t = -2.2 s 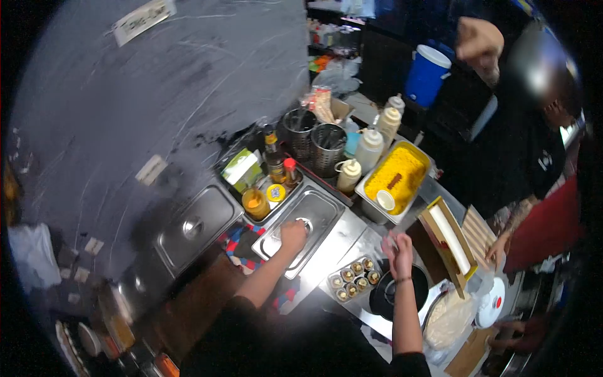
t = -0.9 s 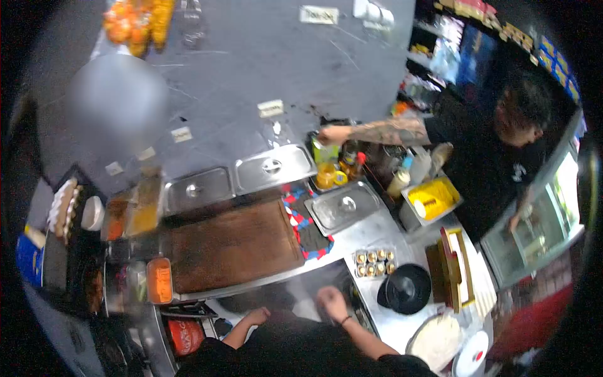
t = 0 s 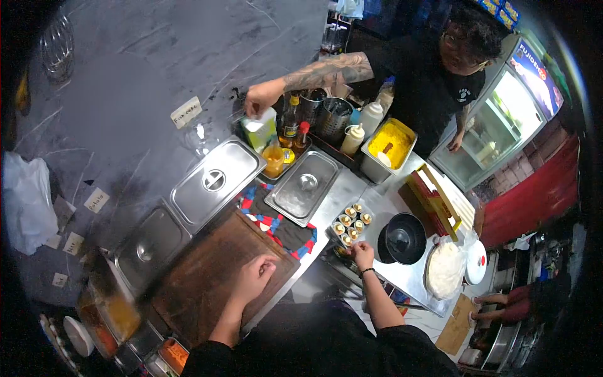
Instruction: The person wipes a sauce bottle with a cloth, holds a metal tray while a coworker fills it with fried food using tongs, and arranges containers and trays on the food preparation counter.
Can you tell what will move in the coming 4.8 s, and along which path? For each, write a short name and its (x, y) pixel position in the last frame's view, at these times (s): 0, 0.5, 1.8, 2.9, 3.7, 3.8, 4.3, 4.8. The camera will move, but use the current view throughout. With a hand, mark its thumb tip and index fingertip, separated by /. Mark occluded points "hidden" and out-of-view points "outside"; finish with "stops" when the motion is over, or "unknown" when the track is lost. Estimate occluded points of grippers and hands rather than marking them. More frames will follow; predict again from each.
clear plastic container of sushi rolls: (351, 223) (345, 245) (417, 302) (361, 186) stops
dark pot holder cloth with red and blue trim: (289, 235) (289, 235) (289, 235) (289, 235) (366, 268) (397, 283) (420, 298) (316, 242)
left hand: (275, 266)/(274, 258) (307, 248)/(314, 247) (412, 291)/(422, 292) (363, 194)/(357, 194) (354, 268)/(351, 265) (387, 279)/(390, 273) (411, 289)/(420, 281) (320, 256)/(317, 243)
right hand: (355, 242)/(354, 246) (351, 269)/(349, 271) (412, 363)/(411, 362) (388, 329)/(388, 331) (413, 310)/(411, 309) (427, 297)/(426, 291) (418, 291)/(425, 288) (413, 291)/(415, 282)

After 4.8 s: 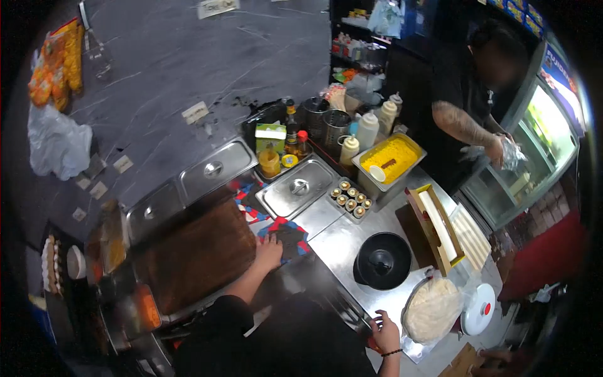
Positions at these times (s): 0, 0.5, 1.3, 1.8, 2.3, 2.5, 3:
left hand: (283, 252)/(283, 239) (333, 269)/(331, 260) (334, 258)/(328, 253) (334, 259)/(327, 250) (329, 259)/(320, 249) stops
right hand: (371, 320)/(378, 310) (367, 325)/(374, 322) (432, 342)/(433, 344) (435, 343)/(439, 343) (433, 342)/(432, 344) stops

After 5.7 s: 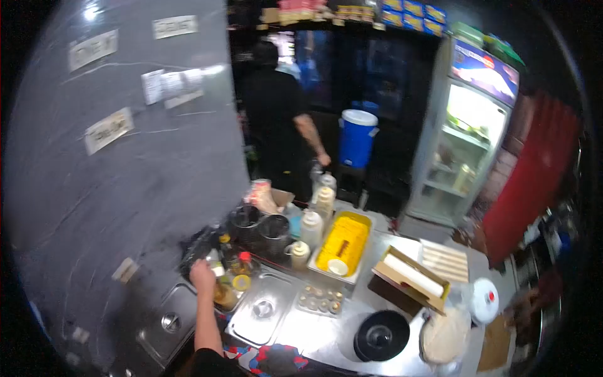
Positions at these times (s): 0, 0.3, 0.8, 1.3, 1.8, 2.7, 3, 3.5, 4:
left hand: (210, 264)/(206, 267) (224, 262)/(215, 265) (220, 264)/(214, 260) (326, 343)/(316, 335) (331, 337)/(313, 333) (329, 338)/(312, 333) (329, 338)/(312, 333) (330, 337)/(312, 333) (343, 338)/(335, 329)
right hand: outside/(439, 374) (433, 375)/(437, 373) (438, 376)/(442, 375) (463, 359)/(465, 358) (464, 353)/(462, 355) stops

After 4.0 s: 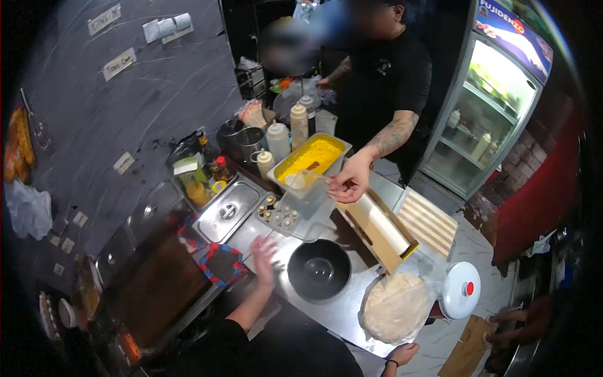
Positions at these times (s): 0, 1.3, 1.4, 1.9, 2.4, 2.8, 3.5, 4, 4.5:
clear plastic container of sushi rolls: (278, 213) (278, 213) (278, 213) (280, 220) (281, 217) (281, 218) (275, 221) (262, 227) (280, 228)
clear plastic container lid: (307, 193) (276, 209) (275, 210) (277, 215) (279, 214) (279, 214) (274, 218) (260, 224) (280, 225)
left hand: (261, 245)/(262, 235) (260, 202)/(258, 194) (260, 200)/(260, 192) (268, 214)/(263, 196) (276, 218)/(269, 195) (276, 227)/(276, 199) (268, 214)/(266, 197) (253, 219)/(253, 222) (246, 138)/(247, 136)
right hand: (413, 341)/(411, 343) (295, 218)/(302, 212) (295, 217)/(302, 213) (298, 224)/(306, 207) (287, 232)/(302, 205) (285, 235)/(301, 204) (272, 234)/(294, 218) (265, 222)/(274, 225) (286, 235)/(295, 235)

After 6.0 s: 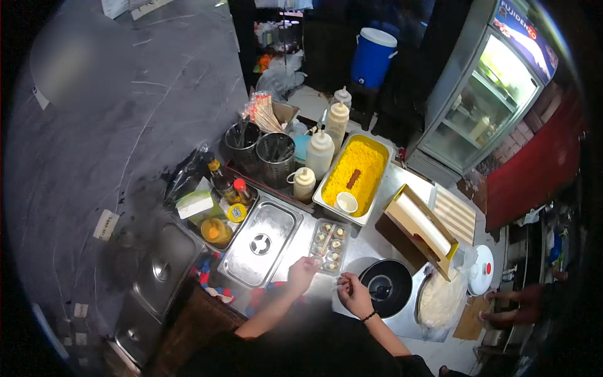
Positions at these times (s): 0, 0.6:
wrapped wooden chopsticks: (325, 244) (319, 259)
left hand: (316, 265)/(312, 261) (251, 166)/(248, 168)

